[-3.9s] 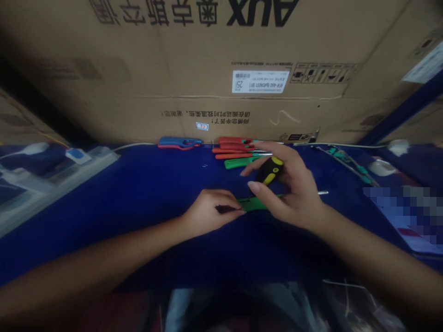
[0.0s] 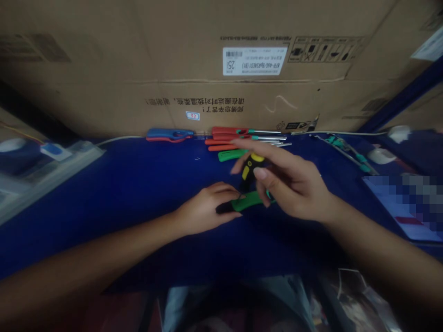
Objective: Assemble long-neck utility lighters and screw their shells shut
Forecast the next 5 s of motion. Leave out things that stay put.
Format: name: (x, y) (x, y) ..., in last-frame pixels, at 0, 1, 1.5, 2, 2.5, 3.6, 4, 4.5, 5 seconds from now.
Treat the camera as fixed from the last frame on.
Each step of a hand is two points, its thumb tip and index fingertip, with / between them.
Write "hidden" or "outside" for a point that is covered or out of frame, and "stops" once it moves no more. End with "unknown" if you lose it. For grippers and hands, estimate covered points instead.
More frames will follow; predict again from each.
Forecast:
green long-neck lighter: (259, 197) (258, 199) (260, 198) (260, 198) (261, 198) (253, 201) (246, 204) (253, 201) (252, 200)
right hand: (256, 176)/(236, 150) (252, 185)/(234, 155) (257, 182)/(240, 169) (263, 178)/(237, 157) (257, 177)/(239, 166) (247, 181)/(236, 156) (244, 189)/(226, 173) (253, 177)/(231, 152) (247, 183)/(247, 161)

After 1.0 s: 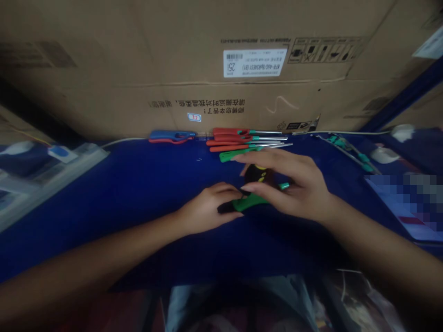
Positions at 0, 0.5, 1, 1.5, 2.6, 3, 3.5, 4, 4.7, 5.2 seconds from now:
black and yellow screwdriver: hidden hidden hidden hidden (265, 178) (263, 198) (273, 185) hidden (297, 149) (306, 163)
green long-neck lighter: (260, 198) (261, 198) (262, 197) (262, 197) (254, 200) (248, 203) (255, 201) (254, 200) (253, 194) (244, 136)
left hand: (243, 214)/(246, 201) (243, 214)/(247, 200) (243, 214)/(247, 201) (243, 214)/(248, 199) (243, 214)/(248, 201) (242, 214)/(246, 203) (244, 214)/(248, 199) (242, 211)/(247, 197) (225, 197)/(227, 192) (218, 144)/(219, 140)
right hand: (253, 185)/(235, 155) (258, 181)/(242, 169) (264, 177)/(238, 157) (258, 177)/(240, 165) (248, 180)/(237, 156) (245, 189)/(228, 173) (254, 177)/(232, 152) (248, 183)/(248, 161) (290, 153)/(285, 151) (304, 170)/(293, 169)

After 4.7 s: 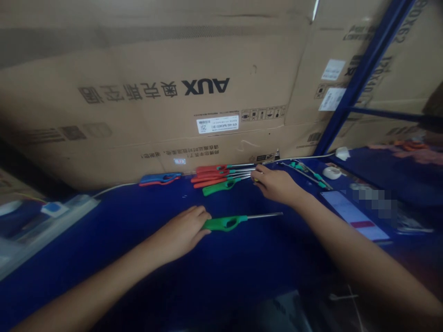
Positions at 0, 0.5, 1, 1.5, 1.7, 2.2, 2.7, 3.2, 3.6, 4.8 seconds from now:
black and yellow screwdriver: (256, 181) (268, 189) (262, 191) (258, 189) stops
green long-neck lighter: (232, 222) (219, 174) (222, 167) stops
blue lighter shell half: (160, 178) (160, 178) (160, 178) (160, 178) (160, 178) (164, 178) (216, 200) (219, 218) (217, 214) (217, 211)
left hand: (209, 229)/(211, 224) (200, 182)/(201, 179) (207, 171)/(209, 168) (193, 171)/(197, 169) (178, 178)/(179, 174) (166, 182)/(166, 182) (209, 214)/(209, 212) (217, 229)/(220, 211) (215, 226)/(218, 208) (209, 220)/(213, 205)
right hand: (258, 182)/(255, 180) (274, 194)/(266, 194) (265, 195)/(258, 193) (264, 196)/(254, 189) (263, 196)/(254, 189) (262, 196)/(254, 189) (242, 210)/(228, 198) (242, 223)/(240, 223) (241, 222)/(239, 219) (241, 213)/(240, 215)

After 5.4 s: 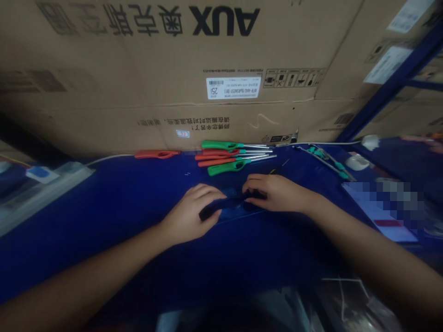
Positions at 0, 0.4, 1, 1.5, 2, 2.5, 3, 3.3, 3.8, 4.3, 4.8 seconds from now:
blue lighter shell half: (237, 211) (237, 211) (237, 206) (231, 207) (223, 194) (224, 203) stops
metal lighter neck with green tip and wires: hidden hidden hidden (319, 154) (256, 175) (248, 195) (246, 201) (246, 197) (247, 199) stops
left hand: (219, 209)/(228, 199) (215, 199)/(221, 197) (221, 214)/(228, 203) (215, 212)/(220, 202) (212, 209)/(209, 183) (211, 213)/(216, 194) (209, 207)/(215, 198) (211, 205)/(214, 199) (209, 202)/(213, 194) (212, 207)/(218, 203) (213, 207)/(218, 203)
right hand: (250, 201)/(244, 196) (246, 197)/(243, 196) (293, 157)/(295, 150) (311, 152)/(311, 149) (256, 180)/(254, 177) (250, 199)/(243, 195) (249, 204)/(238, 203) (250, 201)/(236, 196) (250, 206)/(238, 200) (251, 202)/(241, 201) (250, 204)/(248, 209)

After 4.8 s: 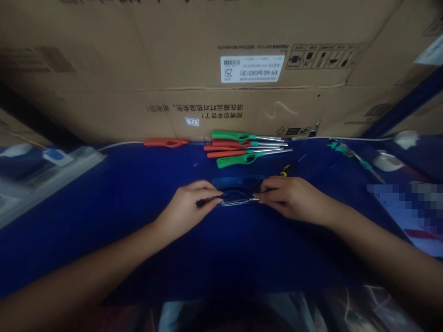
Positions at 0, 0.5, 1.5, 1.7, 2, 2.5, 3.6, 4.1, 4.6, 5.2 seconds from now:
metal lighter neck with green tip and wires: (259, 198) (260, 201) (262, 203) (262, 204) (262, 204) (262, 205) (263, 206) (266, 205) (266, 205) (264, 199)
left hand: (221, 200)/(226, 196) (223, 200)/(228, 198) (224, 201)/(230, 199) (224, 202)/(231, 200) (225, 202)/(231, 199) (224, 204)/(232, 200) (223, 206)/(225, 204) (227, 213)/(235, 201) (228, 213)/(238, 200) (226, 213)/(242, 209)
right hand: (261, 200)/(258, 205) (260, 205)/(261, 205) (249, 206)/(245, 203) (249, 207)/(245, 204) (249, 207)/(248, 206) (249, 210)/(249, 208) (250, 210)/(249, 208) (250, 208)/(249, 205) (250, 208)/(250, 209) (252, 206)/(247, 206)

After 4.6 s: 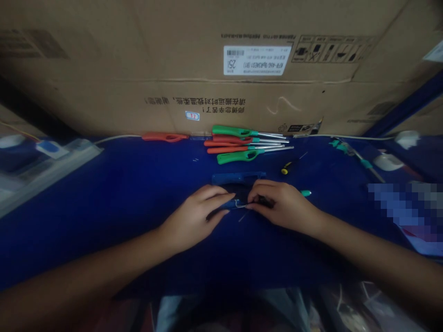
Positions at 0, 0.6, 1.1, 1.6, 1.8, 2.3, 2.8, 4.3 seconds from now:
metal lighter neck with green tip and wires: (267, 202) (264, 196) (264, 195) (265, 196) (265, 195) (265, 194) (266, 194) (279, 208)
left hand: (227, 209)/(239, 196) (226, 210)/(242, 206) (226, 210)/(241, 207) (226, 210)/(241, 206) (225, 211)/(242, 206) (225, 209)/(240, 201) (225, 209)/(240, 196) (216, 211)/(234, 204)
right hand: (250, 205)/(250, 205) (252, 203)/(247, 203) (253, 203)/(247, 202) (253, 204)/(246, 202) (252, 206)/(244, 203) (253, 202)/(245, 196) (251, 204)/(241, 192) (319, 148)/(320, 143)

